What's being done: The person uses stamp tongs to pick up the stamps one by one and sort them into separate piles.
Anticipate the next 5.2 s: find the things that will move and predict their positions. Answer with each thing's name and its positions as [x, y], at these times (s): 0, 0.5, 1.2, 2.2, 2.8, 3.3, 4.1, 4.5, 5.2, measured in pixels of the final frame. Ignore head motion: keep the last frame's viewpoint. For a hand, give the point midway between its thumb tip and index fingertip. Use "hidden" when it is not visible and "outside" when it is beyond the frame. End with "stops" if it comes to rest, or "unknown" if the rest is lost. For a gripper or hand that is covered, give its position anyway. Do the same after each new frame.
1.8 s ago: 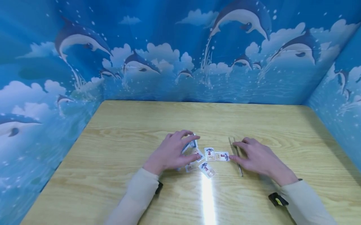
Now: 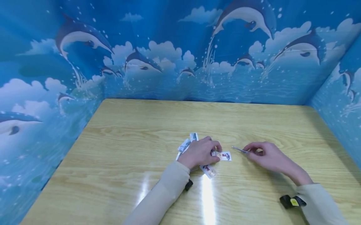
metal stamp tongs: [247, 153] [246, 157] [245, 158] [257, 150] [266, 144] [271, 138] [275, 130] stops
white stamp with red and blue figure: [224, 156] [224, 155] [224, 155] [235, 143] [246, 135] [251, 127] [257, 119] [258, 116] [254, 124]
left hand: [220, 156] [220, 156] [220, 154] [208, 170] stops
right hand: [244, 153] [244, 158] [243, 159] [255, 150] [266, 144] [271, 137] [273, 129] stops

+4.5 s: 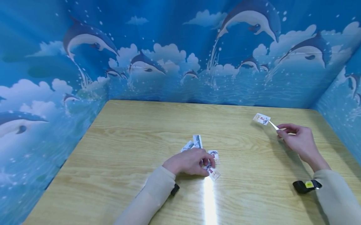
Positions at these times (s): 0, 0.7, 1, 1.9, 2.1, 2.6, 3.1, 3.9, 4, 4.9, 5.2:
metal stamp tongs: [279, 131] [278, 132] [271, 136] [250, 156] [246, 161] [240, 169] [234, 173] [232, 172] [232, 171] [236, 175] [237, 177]
white stamp with red and blue figure: [262, 119] [258, 126] stops
left hand: [211, 173] [211, 173] [211, 172] [211, 172] [211, 172] [211, 173] [211, 172] [211, 172] [211, 172] [211, 165] [210, 160]
right hand: [278, 129] [276, 130] [269, 136] [249, 157] [245, 162] [240, 171] [234, 175] [231, 174] [231, 174] [236, 177] [237, 179]

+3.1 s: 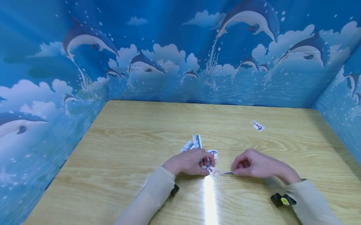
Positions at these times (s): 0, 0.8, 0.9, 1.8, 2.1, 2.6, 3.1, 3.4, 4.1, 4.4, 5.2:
metal stamp tongs: [234, 173] [232, 171] [232, 171] [236, 174] [237, 176] [237, 176] [241, 173] [245, 163] [253, 147] [256, 143] [261, 135]
white stamp with red and blue figure: [213, 171] [213, 171] [213, 171] [215, 175] [216, 177] [215, 176] [220, 172] [224, 160] [234, 138] [238, 133] [246, 124]
left hand: [211, 172] [211, 171] [211, 172] [210, 164] [210, 160] stops
right hand: [234, 174] [231, 173] [231, 173] [235, 176] [237, 178] [236, 177] [241, 174] [245, 164] [252, 147] [255, 143] [260, 135]

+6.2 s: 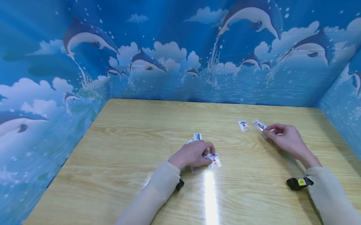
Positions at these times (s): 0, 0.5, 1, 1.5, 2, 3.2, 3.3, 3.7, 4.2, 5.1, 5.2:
metal stamp tongs: [265, 133] [260, 135] [250, 146] [241, 155] [235, 159] [234, 161] [234, 161] [233, 161] [236, 161] [246, 154] [247, 153]
white stamp with red and blue figure: [215, 161] [215, 161] [215, 161] [215, 161] [215, 161] [215, 160] [215, 160] [215, 160] [217, 161] [226, 151] [227, 149]
left hand: [212, 158] [212, 158] [213, 158] [212, 158] [212, 158] [212, 158] [212, 158] [212, 158] [212, 158] [206, 153] [205, 153]
right hand: [264, 131] [259, 137] [249, 148] [241, 158] [235, 163] [233, 164] [232, 164] [233, 164] [236, 164] [246, 158] [247, 156]

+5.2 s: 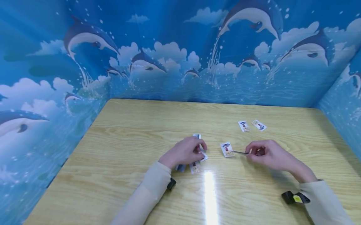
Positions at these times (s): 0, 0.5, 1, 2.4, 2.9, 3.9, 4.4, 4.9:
metal stamp tongs: [247, 153] [255, 147] [264, 141] [269, 139] [262, 141] [244, 152] [235, 156] [228, 160]
white stamp with red and blue figure: [227, 149] [236, 141] [246, 133] [253, 129] stops
right hand: [247, 157] [255, 149] [263, 143] [269, 140] [261, 142] [243, 154] [235, 159] [227, 163]

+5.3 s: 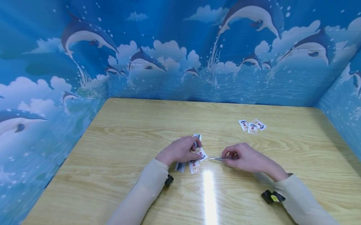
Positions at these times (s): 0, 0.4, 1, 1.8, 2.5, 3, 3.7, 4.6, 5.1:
metal stamp tongs: [223, 159] [222, 159] [220, 158] [226, 158] [241, 149] [256, 146] [266, 141] [267, 144] [264, 146]
white stamp with red and blue figure: [201, 154] [201, 154] [201, 154] [205, 152] [221, 141] [236, 135] [247, 130] stops
left hand: [201, 152] [201, 152] [201, 153] [200, 151] [197, 162] [197, 163] [200, 162] stops
right hand: [223, 162] [221, 162] [220, 161] [227, 161] [242, 153] [256, 148] [266, 142] [265, 143] [263, 146]

